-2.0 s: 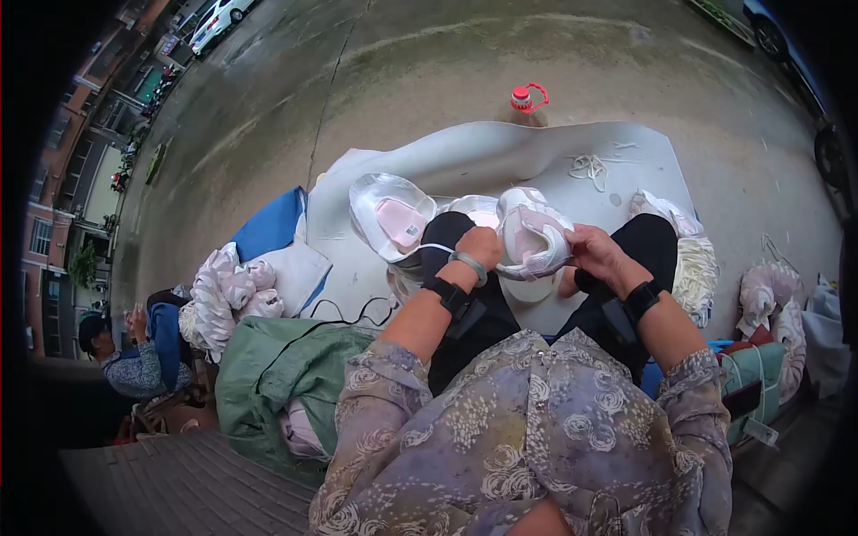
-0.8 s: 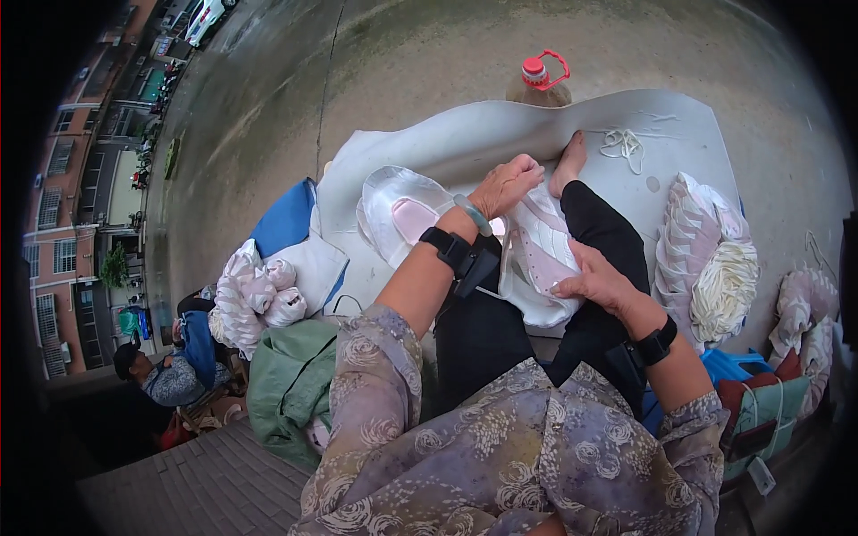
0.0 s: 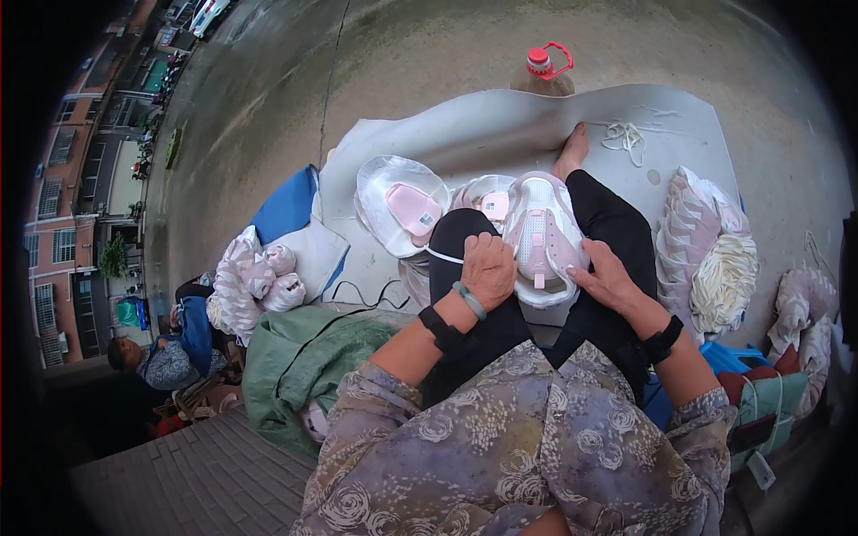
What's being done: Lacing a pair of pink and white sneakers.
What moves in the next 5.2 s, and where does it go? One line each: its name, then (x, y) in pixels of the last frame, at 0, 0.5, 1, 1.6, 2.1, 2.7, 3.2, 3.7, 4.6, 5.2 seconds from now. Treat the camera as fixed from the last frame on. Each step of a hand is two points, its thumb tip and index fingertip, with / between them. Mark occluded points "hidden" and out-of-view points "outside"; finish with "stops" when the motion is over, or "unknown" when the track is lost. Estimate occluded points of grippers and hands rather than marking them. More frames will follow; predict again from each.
white shoelace: hidden hidden hidden hidden hidden hidden hidden hidden (629, 277) (569, 246)
left hand: (517, 269)/(508, 259) (525, 263)/(519, 260) (525, 267)/(518, 261) (511, 258)/(507, 260) (520, 263)/(508, 265) (529, 256)/(510, 260) (529, 264)/(528, 248) (509, 241)/(508, 243) (599, 297)/(600, 298) (555, 256)/(552, 258)
right hand: (575, 274)/(583, 244) (573, 277)/(580, 261) (570, 276)/(571, 253) (562, 260)/(566, 244) (568, 269)/(572, 252) (569, 269)/(574, 254) (604, 260)/(606, 250) (706, 291)/(706, 289) (661, 284)/(665, 279) (593, 253)/(592, 237)

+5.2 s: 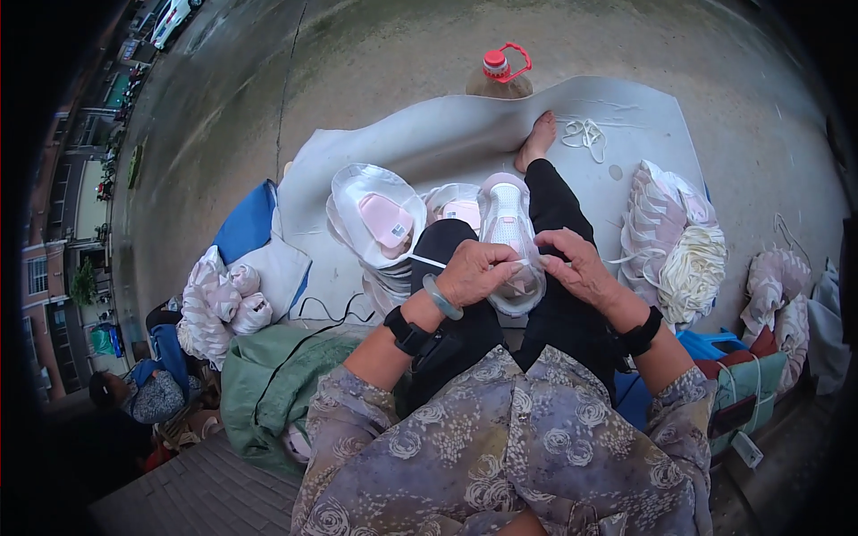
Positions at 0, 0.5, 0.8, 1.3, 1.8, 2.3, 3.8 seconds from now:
white shoelace: (528, 256) (542, 234) (527, 237) (515, 222) stops
left hand: (514, 268)/(512, 269) (503, 252)/(503, 259) (521, 249)/(513, 250) (510, 227)/(499, 218) (507, 225)/(497, 219) (506, 224)/(496, 220) (505, 233)/(497, 221)
right hand: (554, 260)/(552, 244) (585, 228)/(588, 229) (542, 238)/(533, 216) (534, 228)/(532, 226) (531, 224)/(530, 224) (527, 222)/(527, 221) (519, 222)/(521, 225)

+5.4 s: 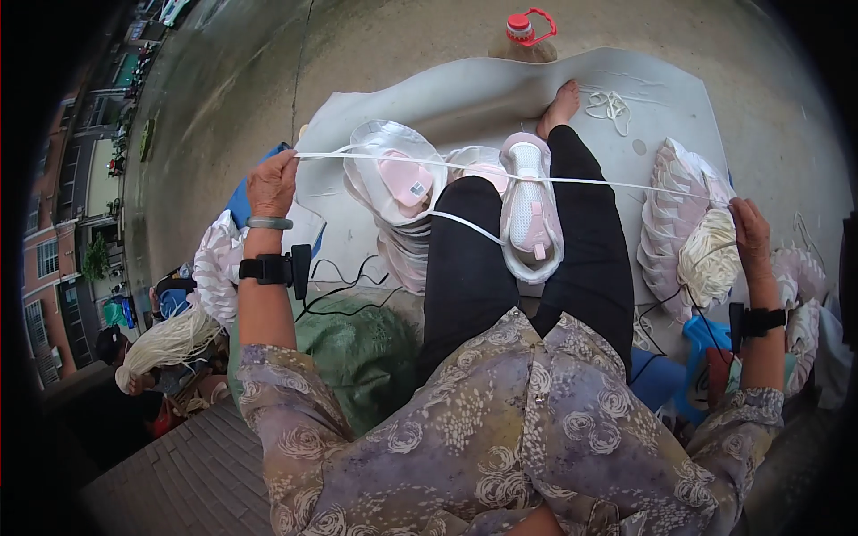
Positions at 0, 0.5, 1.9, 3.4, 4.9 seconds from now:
white shoelace: (530, 180) (527, 184) (561, 273) (526, 186) (528, 184)
left hand: (301, 157)/(301, 154) (158, 186)/(157, 178) unknown
right hand: (730, 203)/(732, 197) (628, 88)/(625, 88) unknown

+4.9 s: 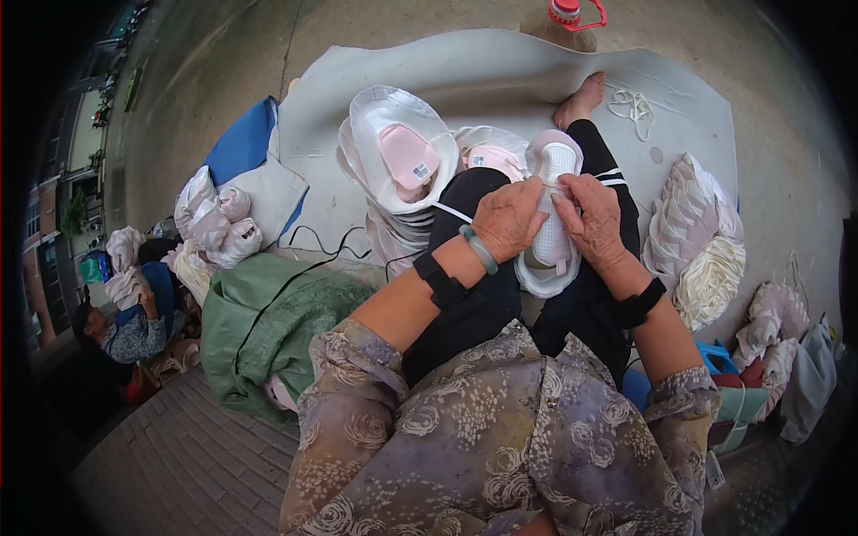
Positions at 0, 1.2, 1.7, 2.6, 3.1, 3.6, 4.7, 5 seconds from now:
pink and white sneaker upper: (551, 214) (550, 216) (556, 216) (564, 222) (562, 237) (556, 218) (599, 358) (599, 358)
white shoelace: (552, 186) (553, 185) (552, 184) (574, 193) (596, 172) (554, 184) (589, 266) (587, 249)
left hand: (545, 214)/(539, 185) (528, 196)/(523, 189) (535, 201)/(523, 198) (562, 196)/(549, 133) (572, 201)/(569, 195) (267, 277)/(270, 284) (561, 287)/(562, 263) (576, 285)/(572, 250)
right hand: (558, 205)/(563, 182) (564, 219)/(568, 222) (669, 326)/(677, 311) (572, 212)/(582, 197) (579, 205)/(578, 193) (572, 214)/(588, 175) (615, 295)/(597, 278) (591, 286)/(575, 269)

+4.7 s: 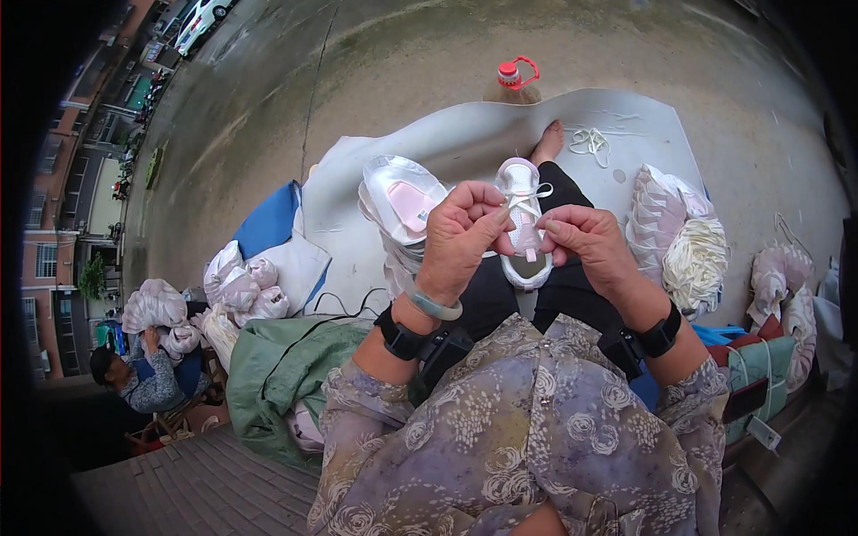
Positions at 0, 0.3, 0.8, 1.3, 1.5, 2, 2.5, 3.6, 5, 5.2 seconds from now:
pink and white sneaker upper: (523, 222) (523, 222) (523, 222) (523, 222) (523, 222) (523, 222) (523, 222) (517, 200) (519, 216) (520, 218)
white shoelace: (523, 202) (523, 198) (523, 197) (534, 220) (567, 210) (585, 287) (555, 256) (551, 252) (533, 237) (535, 234)
left hand: (503, 210)/(502, 200) (521, 219)/(516, 205) (519, 220)/(516, 216) (563, 237)/(551, 160) (569, 255)/(572, 217) (567, 298)/(571, 293) (543, 261)/(543, 261) (543, 259)/(543, 261) (567, 290)/(570, 293) (573, 291)/(580, 284)
right hand: (553, 222)/(540, 220) (534, 221)/(523, 218) (535, 226)/(523, 227) (553, 195)/(546, 189) (679, 95)/(640, 95) (750, 146)/(742, 149) (567, 212)/(573, 211) (542, 200)/(549, 210) (523, 172)/(539, 183) (553, 192)/(560, 208)

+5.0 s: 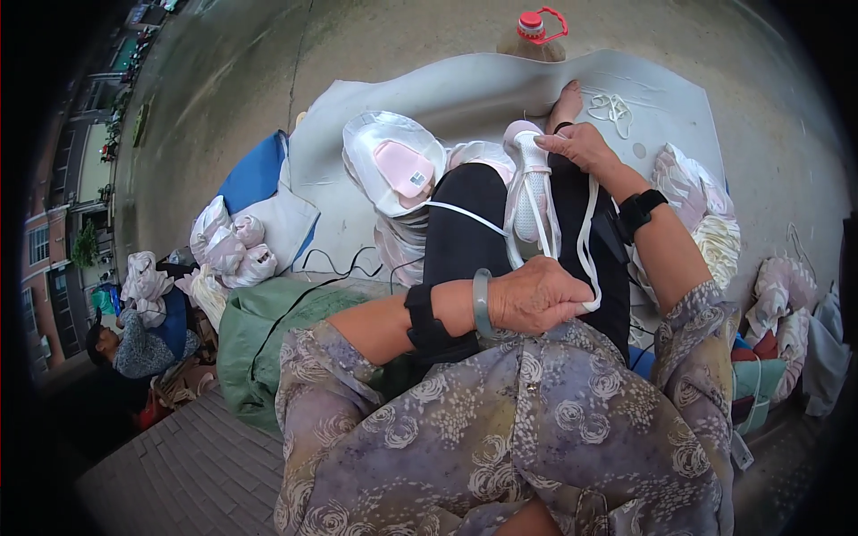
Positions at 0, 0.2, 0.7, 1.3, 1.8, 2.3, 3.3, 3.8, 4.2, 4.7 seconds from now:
white shoelace: (547, 228) (550, 226) (548, 230) (550, 233) (543, 236) (560, 224) (543, 214) (537, 189) stops
left hand: (581, 309)/(583, 309) (587, 310)/(597, 301) (583, 334)/(576, 328) (580, 346)/(573, 335) (570, 349)/(577, 339) (584, 361)/(587, 350) (516, 378)/(519, 368) (377, 229)/(382, 222) (502, 204)/(513, 178) (376, 220)/(374, 220)
right hand: (541, 142)/(557, 156) (574, 173)/(580, 191) (540, 202)/(551, 206) (545, 195)/(550, 207) (551, 200)/(547, 211) (570, 226)/(567, 224) (628, 264)/(625, 264) (678, 235)/(685, 242) (577, 206)/(575, 195) (723, 254)/(727, 251)

